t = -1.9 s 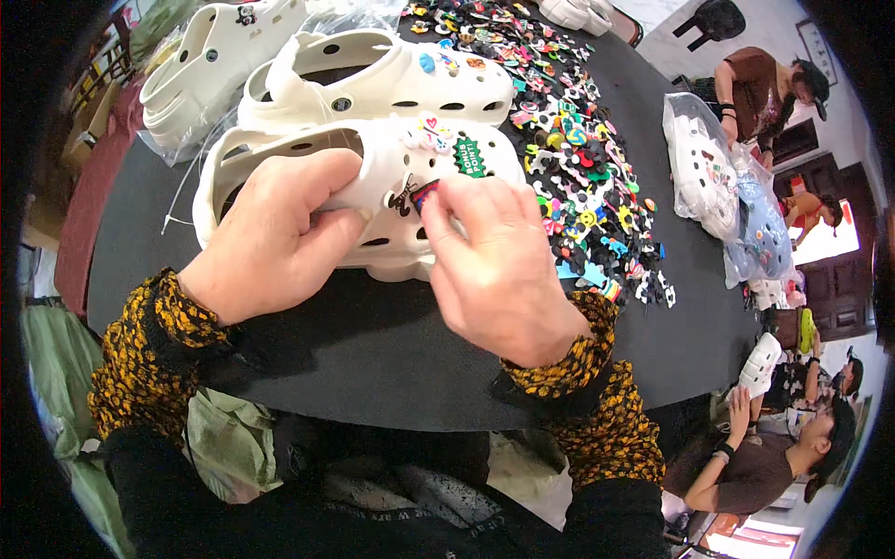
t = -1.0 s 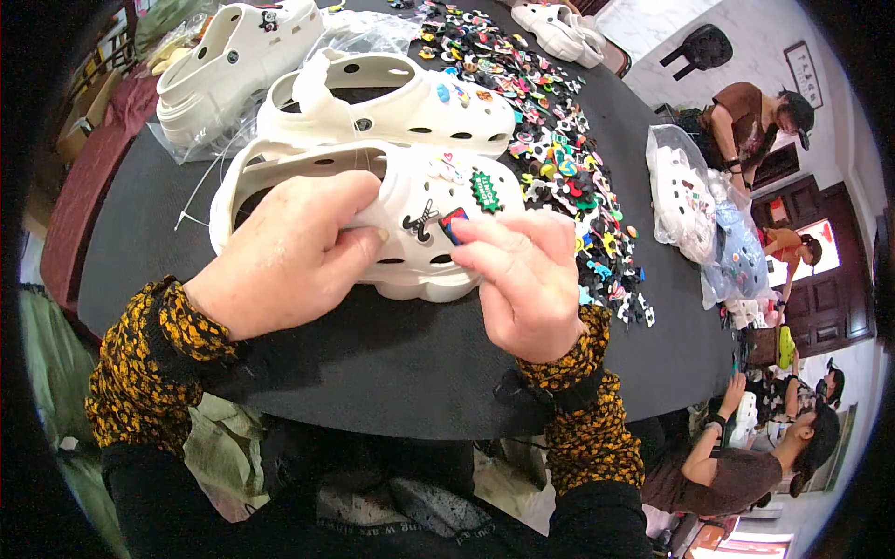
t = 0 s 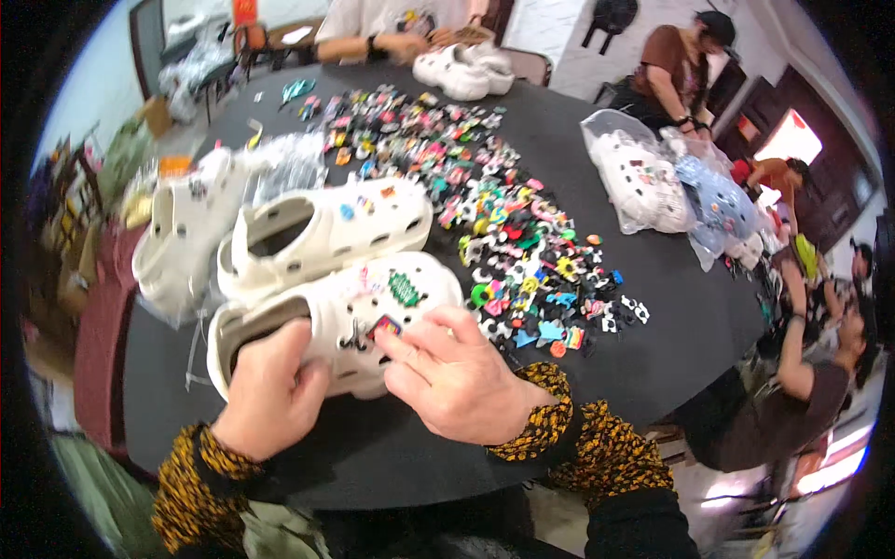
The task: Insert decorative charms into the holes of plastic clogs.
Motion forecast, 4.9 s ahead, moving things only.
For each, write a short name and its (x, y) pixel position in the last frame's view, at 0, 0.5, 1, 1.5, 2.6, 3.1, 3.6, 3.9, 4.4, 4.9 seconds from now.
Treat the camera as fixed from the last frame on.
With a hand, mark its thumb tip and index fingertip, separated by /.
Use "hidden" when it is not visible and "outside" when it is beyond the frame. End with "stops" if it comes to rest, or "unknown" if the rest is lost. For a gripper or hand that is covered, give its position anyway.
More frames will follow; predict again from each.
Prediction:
white clog with green and square charms: (340, 321) (344, 328) (340, 328) (342, 327) (342, 324) (341, 337) (347, 355) stops
white clog with blue and orange charms: (326, 233) (326, 233) (326, 233) (326, 233) (326, 233) (326, 233) (326, 233) (334, 225) (344, 228) (333, 228)
square red and purple charm: (385, 328) (377, 356) stops
small pink and blue striped charm: hidden hidden hidden hidden hidden hidden hidden hidden (487, 227) (510, 230)
left hand: (314, 364)/(300, 360) (317, 360)/(295, 358) (319, 362)/(295, 358) (320, 361)/(296, 357) (318, 350)/(294, 347) (305, 345)/(281, 352) (258, 279)/(256, 272) (270, 266)/(261, 246) (286, 250)/(280, 228) (315, 226)/(293, 236)
right hand: (404, 389)/(406, 373) (483, 277)/(477, 264) (492, 287)/(481, 278) (504, 280)/(494, 271) (482, 288)/(481, 276) (479, 283)/(479, 272) (479, 278)/(477, 273) (484, 266)/(475, 258) (495, 231)/(489, 218) (516, 222)/(510, 213)

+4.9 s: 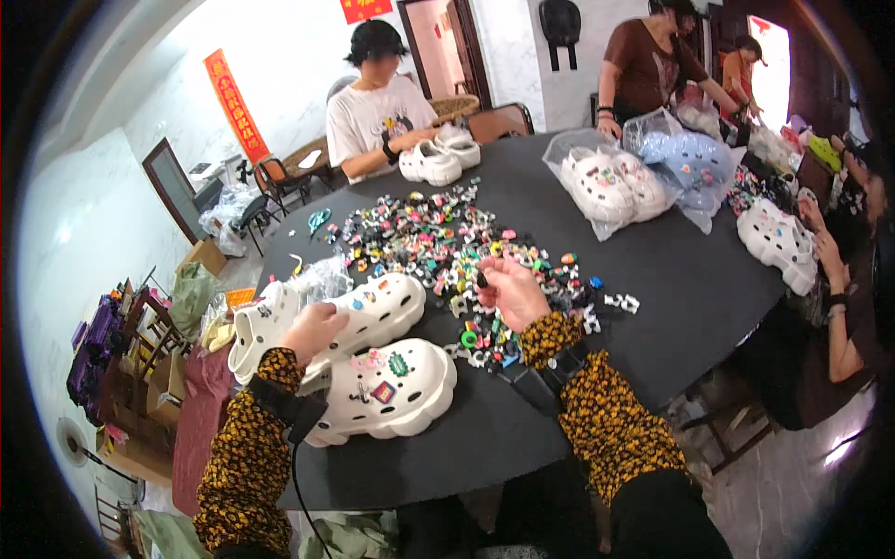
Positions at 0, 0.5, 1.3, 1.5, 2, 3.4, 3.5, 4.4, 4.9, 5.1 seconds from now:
small pink and blue striped charm: (482, 278) (475, 272) (469, 281) (469, 273) (447, 229) (361, 300) stops
left hand: (343, 317)/(333, 327) (344, 329)/(339, 337) (358, 351)/(347, 348) (360, 351)/(348, 348) (354, 348)/(349, 345) (357, 345)/(357, 348) (356, 347)/(355, 347) (360, 343)/(361, 343) (362, 348)/(365, 342) unknown
right hand: (483, 270)/(479, 265) (476, 268)/(470, 266) (474, 284)/(465, 276) (471, 278)/(466, 270) (459, 222)/(456, 224) (370, 288)/(361, 289) (371, 294)/(365, 291) stops

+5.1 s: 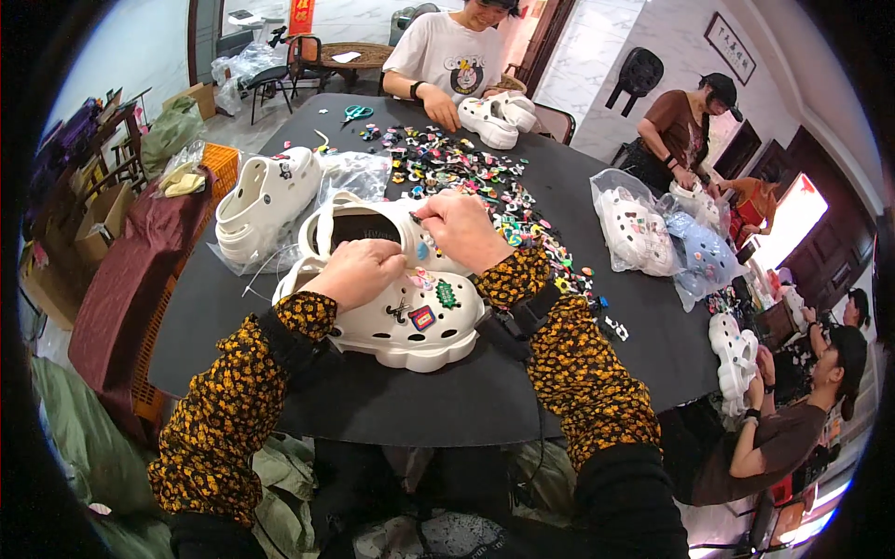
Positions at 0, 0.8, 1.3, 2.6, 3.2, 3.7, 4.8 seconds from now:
white clog with green and square charms: (394, 317) (394, 317) (394, 317) (394, 317) (484, 315) (677, 339) (663, 311)
white clog with blue and orange charms: (407, 233) (403, 237) (394, 237) (357, 221) (489, 215) hidden hidden
right hand: (427, 217)/(422, 214) (429, 233)/(414, 238) (421, 235)/(414, 242) (371, 283)/(368, 256) (504, 246)/(496, 233) (696, 284)/(698, 278) (513, 326)/(491, 302)

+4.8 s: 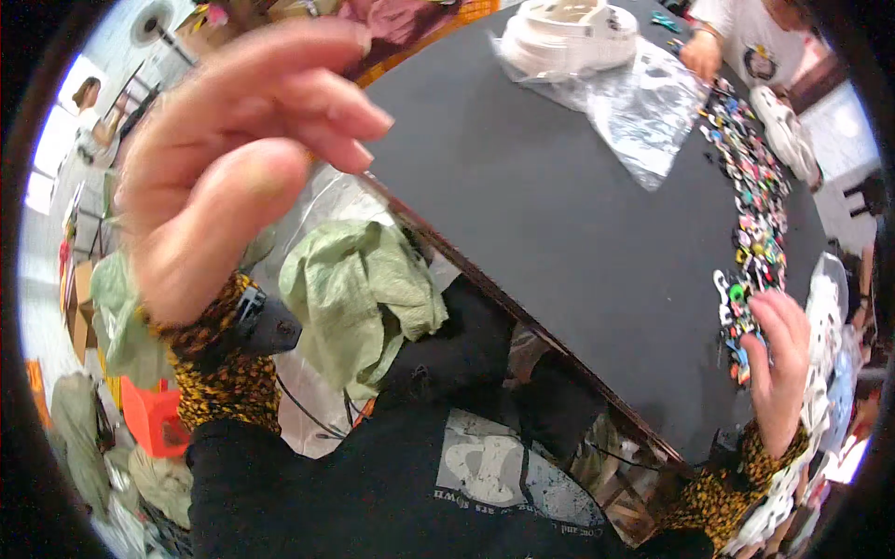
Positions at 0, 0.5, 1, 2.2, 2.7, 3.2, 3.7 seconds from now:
green woven sack: (361, 296) (350, 299) (328, 302) hidden hidden (386, 290) (386, 290)
clear plastic bag of white clogs: hidden hidden hidden hidden hidden (291, 277) (191, 154)
left hand: (271, 162)/(338, 42) (358, 314)/(353, 307) (303, 295)/(298, 290) (445, 172)/(442, 164) (450, 127)/(443, 130) (215, 246)/(220, 252) unknown
right hand: (755, 342)/(762, 306) (696, 325)/(695, 294) (681, 317)/(681, 289) (641, 305)/(651, 286) (641, 300)/(650, 290) (667, 308)/(671, 291) (671, 305)/(676, 290)

